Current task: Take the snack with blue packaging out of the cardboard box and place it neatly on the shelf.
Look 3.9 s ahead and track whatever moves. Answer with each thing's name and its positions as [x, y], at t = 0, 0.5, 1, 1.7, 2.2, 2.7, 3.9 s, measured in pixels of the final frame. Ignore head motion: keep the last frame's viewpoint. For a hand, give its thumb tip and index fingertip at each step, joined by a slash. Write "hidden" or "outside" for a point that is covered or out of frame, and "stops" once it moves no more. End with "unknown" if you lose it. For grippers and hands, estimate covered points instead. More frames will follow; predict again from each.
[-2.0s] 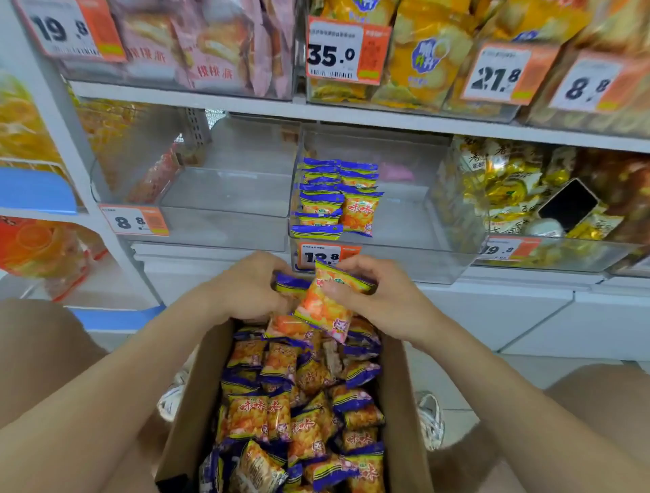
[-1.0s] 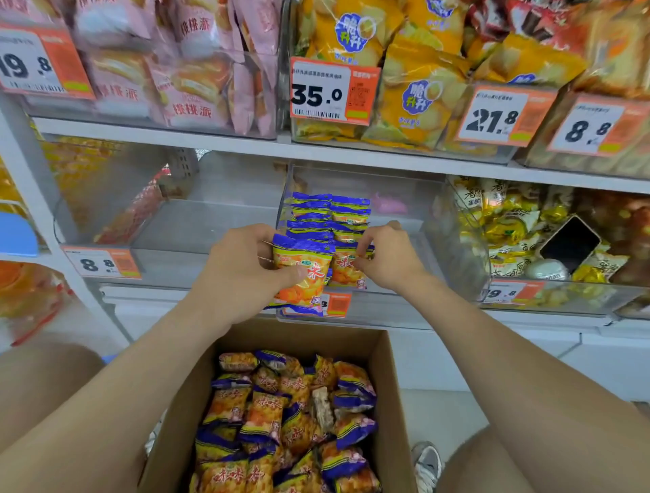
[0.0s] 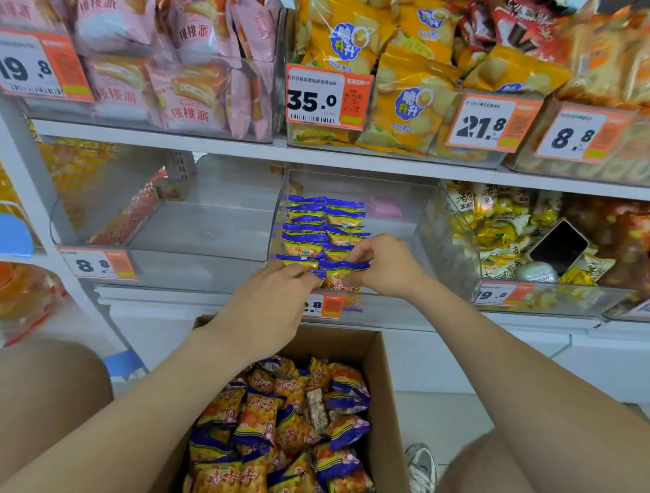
blue-edged orange snack packet: outside outside outside [282, 465] [359, 264] [347, 281] [350, 294]
blue-edged orange snack packet: hidden [257, 418] [257, 418] [239, 440] [287, 327] [301, 297] [367, 245]
left hand: [311, 298]/[327, 269] [294, 322]/[294, 324] [219, 486]/[219, 466] [248, 447]/[258, 401] [298, 330]/[293, 297] [312, 303]/[306, 274] [328, 264]/[327, 240]
right hand: [341, 284]/[350, 265] [329, 304]/[323, 309] [292, 470]/[297, 472] [286, 465]/[286, 421] [370, 251]/[368, 243] [347, 272]/[349, 261] [372, 254]/[382, 241]

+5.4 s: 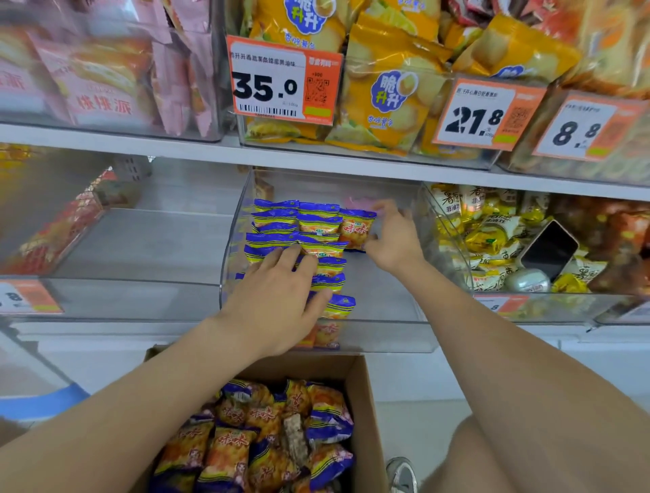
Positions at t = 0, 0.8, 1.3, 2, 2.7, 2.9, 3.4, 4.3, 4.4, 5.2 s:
blue-edged orange snack packet: hidden hidden [303, 446] [303, 482] [357, 285] [390, 241] [361, 243] [360, 236] stops
blue-edged orange snack packet: hidden hidden [225, 468] [255, 459] [270, 301] [293, 285] [321, 284] [374, 232] [390, 244] [361, 256]
left hand: [330, 285]/[316, 259] [222, 446]/[254, 416] [210, 472]/[227, 444] [268, 467]/[268, 417] [278, 299]/[254, 272] [302, 281]/[284, 252] [333, 266]/[322, 246] [326, 267]/[315, 236] [322, 289]/[315, 255] [323, 295]/[324, 271]
right hand: [373, 240]/[373, 213] [332, 419]/[316, 412] [326, 465]/[312, 409] [314, 479]/[300, 446] [364, 271]/[369, 249] [389, 232]/[394, 211] [365, 241]/[370, 226] [378, 230]/[381, 209] [388, 241]/[393, 220] [371, 242]/[381, 215]

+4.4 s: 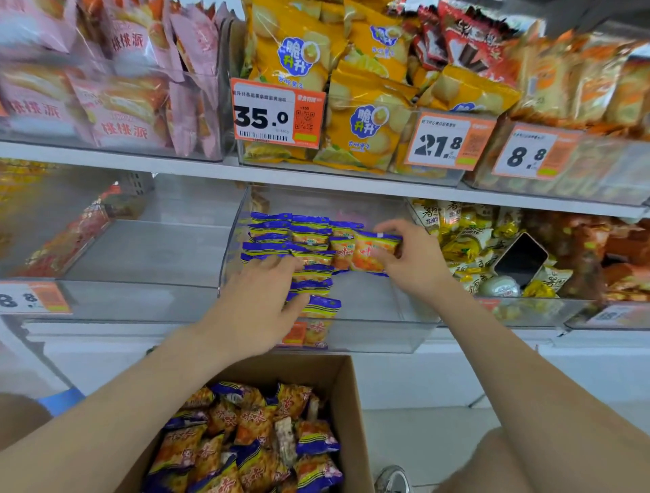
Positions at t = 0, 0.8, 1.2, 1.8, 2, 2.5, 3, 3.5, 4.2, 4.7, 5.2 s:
blue-edged orange snack packet: [374, 253] [348, 264] stops
blue-edged orange snack packet: hidden hidden hidden outside outside outside [278, 433] [302, 380] [386, 258] [350, 278] [349, 279]
blue-edged orange snack packet: hidden hidden outside outside outside outside [248, 415] [262, 358] [286, 273] [288, 272] [309, 272]
left hand: [309, 291]/[304, 261] [311, 296]/[312, 276] [284, 394]/[274, 391] outside outside outside/[239, 450] [271, 399]/[257, 400] [300, 394]/[292, 337] [286, 259]/[284, 252] [287, 257]/[284, 252] [303, 254]/[310, 248]
right hand: [371, 250]/[375, 231] [356, 251]/[366, 227] [323, 404]/[309, 421] [309, 485]/[291, 478] [326, 488]/[305, 469] outside/[291, 451] [250, 474]/[271, 399] [254, 428]/[301, 327] [384, 263]/[395, 243] [356, 280]/[354, 257] [327, 249]/[322, 237]

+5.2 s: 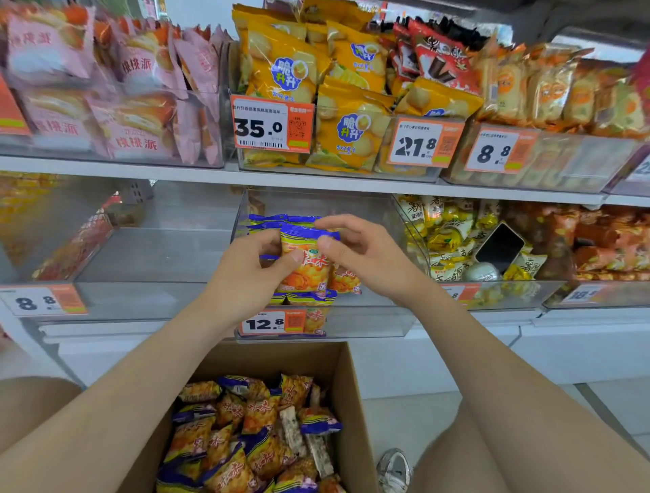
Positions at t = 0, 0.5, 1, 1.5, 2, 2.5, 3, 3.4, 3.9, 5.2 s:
blue-edged orange snack packet: [307, 262] [358, 277] [349, 283] [348, 284] [348, 284] [348, 284] [348, 284] [348, 284] [348, 284] hidden
blue-edged orange snack packet: hidden hidden hidden hidden [292, 490] outside [287, 409] [298, 387] [367, 256] [350, 296]
blue-edged orange snack packet: hidden hidden hidden [229, 488] [229, 488] outside [246, 432] [256, 370] [278, 313] [370, 247]
left hand: [300, 246]/[307, 241] [306, 285]/[307, 263] [308, 300]/[308, 276] [281, 368]/[275, 374] [219, 458]/[237, 441] [235, 491]/[234, 469] [265, 413]/[270, 389] [278, 354]/[272, 329] [283, 297]/[278, 272] [306, 283]/[311, 257]
right hand: [321, 241]/[317, 231] [359, 271]/[363, 256] [348, 276]/[365, 258] [312, 359]/[299, 368] [296, 450]/[296, 450] outside/[285, 458] [274, 447]/[277, 381] [289, 362]/[285, 345] [367, 256]/[385, 244] [379, 245]/[388, 235]

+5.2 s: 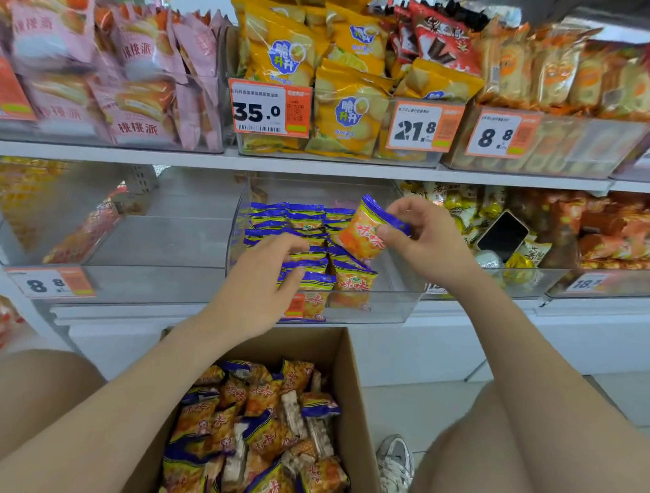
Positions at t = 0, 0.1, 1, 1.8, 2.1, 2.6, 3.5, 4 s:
blue-edged orange snack packet: [368, 231] [373, 259] [358, 294] stops
blue-edged orange snack packet: hidden hidden hidden hidden outside [314, 491] [310, 360] [383, 250]
blue-edged orange snack packet: hidden hidden hidden hidden [258, 448] [266, 437] [282, 377] [300, 295]
left hand: [304, 266]/[309, 242] [304, 278]/[314, 262] [308, 294]/[321, 284] [295, 299]/[298, 296] [256, 391]/[262, 391] [245, 435]/[265, 405] [286, 363]/[293, 348] [300, 290]/[292, 262]
right hand: [378, 230]/[386, 220] [378, 250]/[383, 237] [355, 276]/[364, 262] [338, 296]/[325, 296] [298, 411]/[283, 419] [324, 492]/[309, 453] [312, 343]/[326, 323] [387, 244]/[409, 235]

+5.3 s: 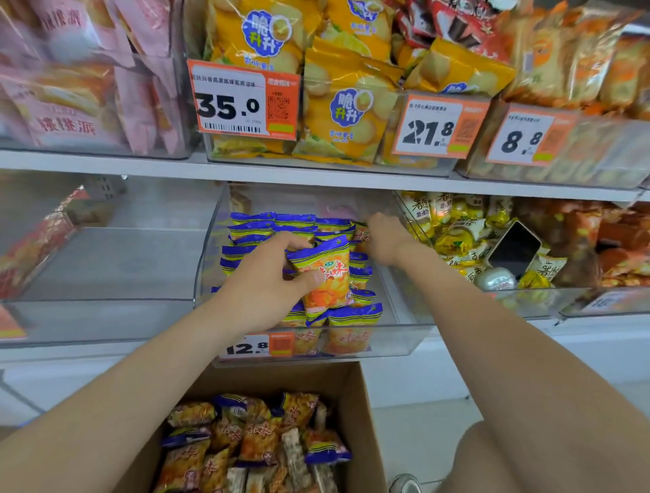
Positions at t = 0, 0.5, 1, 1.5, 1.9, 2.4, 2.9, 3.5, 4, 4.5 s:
blue-edged orange snack packet: [324, 276] [367, 250] [368, 242] [367, 248] stops
blue-edged orange snack packet: hidden hidden hidden hidden hidden hidden outside [298, 443] [321, 430] [360, 358]
blue-edged orange snack packet: hidden hidden hidden hidden hidden hidden [250, 438] [256, 441] [274, 467] [289, 385]
left hand: [322, 273]/[310, 244] [329, 262]/[321, 244] [329, 301]/[326, 273] [327, 301]/[320, 269] [268, 409]/[262, 416] [209, 434]/[238, 388] [238, 457]/[244, 417] outside/[252, 457] [288, 462]/[277, 435] [285, 350]/[293, 348]
right hand: [365, 242]/[369, 239] [360, 246]/[363, 227] [382, 235]/[377, 221] [382, 239]/[373, 225] [289, 409]/[287, 416] [322, 450]/[308, 430] outside/[304, 469] [300, 453]/[303, 401] [326, 430]/[315, 382] [358, 340]/[362, 298]

